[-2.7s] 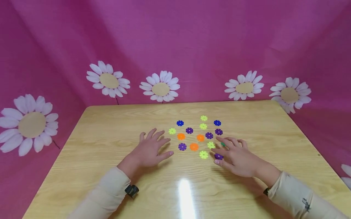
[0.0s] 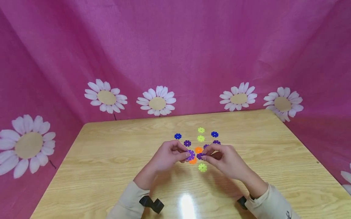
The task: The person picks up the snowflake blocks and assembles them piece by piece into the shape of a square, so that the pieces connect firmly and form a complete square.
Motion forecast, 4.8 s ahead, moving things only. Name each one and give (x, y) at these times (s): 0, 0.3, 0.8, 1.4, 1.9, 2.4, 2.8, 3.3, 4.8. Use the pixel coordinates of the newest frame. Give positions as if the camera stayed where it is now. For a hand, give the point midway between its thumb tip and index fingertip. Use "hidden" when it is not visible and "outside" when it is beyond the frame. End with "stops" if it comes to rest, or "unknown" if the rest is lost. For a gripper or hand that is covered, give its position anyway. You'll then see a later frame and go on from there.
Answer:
purple snowflake block: (200, 156) (199, 157) (196, 156) (196, 157) (195, 158) (194, 154) (194, 154) stops
yellow-green snowflake block: (202, 167) (202, 167) (202, 167) (202, 167) (202, 167) (202, 167) (202, 166) (200, 166) (201, 158)
left hand: (190, 151) (190, 151) (192, 150) (193, 153) (198, 158) (194, 155) stops
right hand: (203, 155) (202, 156) (200, 156) (200, 157) (199, 156) (204, 158) (204, 164) (202, 164) (203, 155)

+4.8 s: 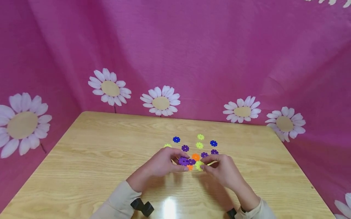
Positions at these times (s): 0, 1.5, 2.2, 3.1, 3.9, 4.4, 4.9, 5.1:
left hand: (191, 162) (192, 159) (192, 161) (195, 162) (202, 164) (201, 165) (199, 162) (198, 163)
right hand: (202, 163) (204, 159) (204, 161) (205, 161) (203, 162) (202, 162) (207, 157) (213, 152)

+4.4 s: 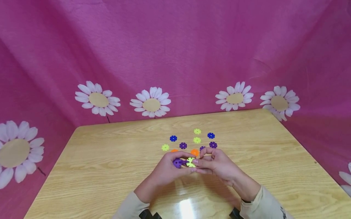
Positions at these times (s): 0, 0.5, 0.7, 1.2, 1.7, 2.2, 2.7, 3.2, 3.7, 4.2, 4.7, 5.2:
green snowflake block: hidden hidden hidden (219, 154) (219, 155) (218, 156) (217, 155) (216, 155) (209, 156) (203, 159) (199, 161) (198, 162)
right hand: (198, 158) (203, 152) (208, 146) (216, 152) (219, 156) (219, 155) (218, 153) (216, 150) (210, 151) (205, 155) (202, 157) (200, 159)

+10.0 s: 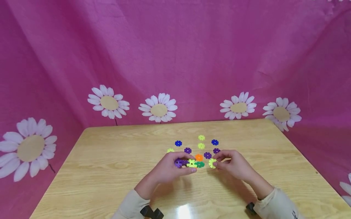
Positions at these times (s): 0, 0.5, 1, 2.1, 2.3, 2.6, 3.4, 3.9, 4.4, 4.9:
yellow-green snowflake block: (212, 163) (211, 164) (209, 168) (207, 168) (207, 170) (209, 166) stops
right hand: (214, 160) (213, 160) (211, 164) (207, 165) (208, 166) (210, 163) (215, 153) (218, 148) (208, 155) (207, 155)

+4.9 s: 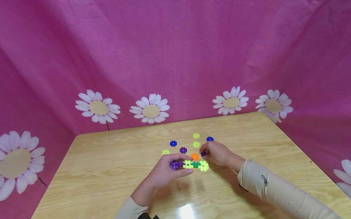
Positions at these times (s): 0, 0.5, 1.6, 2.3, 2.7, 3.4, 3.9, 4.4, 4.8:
purple snowflake block: (174, 165) (174, 166) (174, 162) (178, 180) (183, 201) (189, 193) (189, 190) stops
purple snowflake block: (180, 164) (181, 164) (180, 160) (184, 174) (187, 193) (189, 185) stops
yellow-green snowflake block: (188, 164) (188, 164) (186, 158) (190, 168) (190, 184) (189, 175) stops
green snowflake block: (196, 164) (196, 164) (194, 157) (194, 162) (192, 175) (189, 166) stops
yellow-green snowflake block: (203, 166) (204, 166) (200, 156) (198, 156) (194, 167) (189, 158) stops
purple snowflake block: (203, 154) (205, 155) (210, 168) (210, 162) (206, 168) (205, 159) (201, 158) (198, 159) (197, 160)
left hand: (194, 163) (194, 162) (193, 156) (193, 155) (197, 166) (194, 158) stops
right hand: (203, 153) (202, 155) (206, 159) (205, 157) (201, 164) (200, 152) (202, 154) (200, 155) (199, 157)

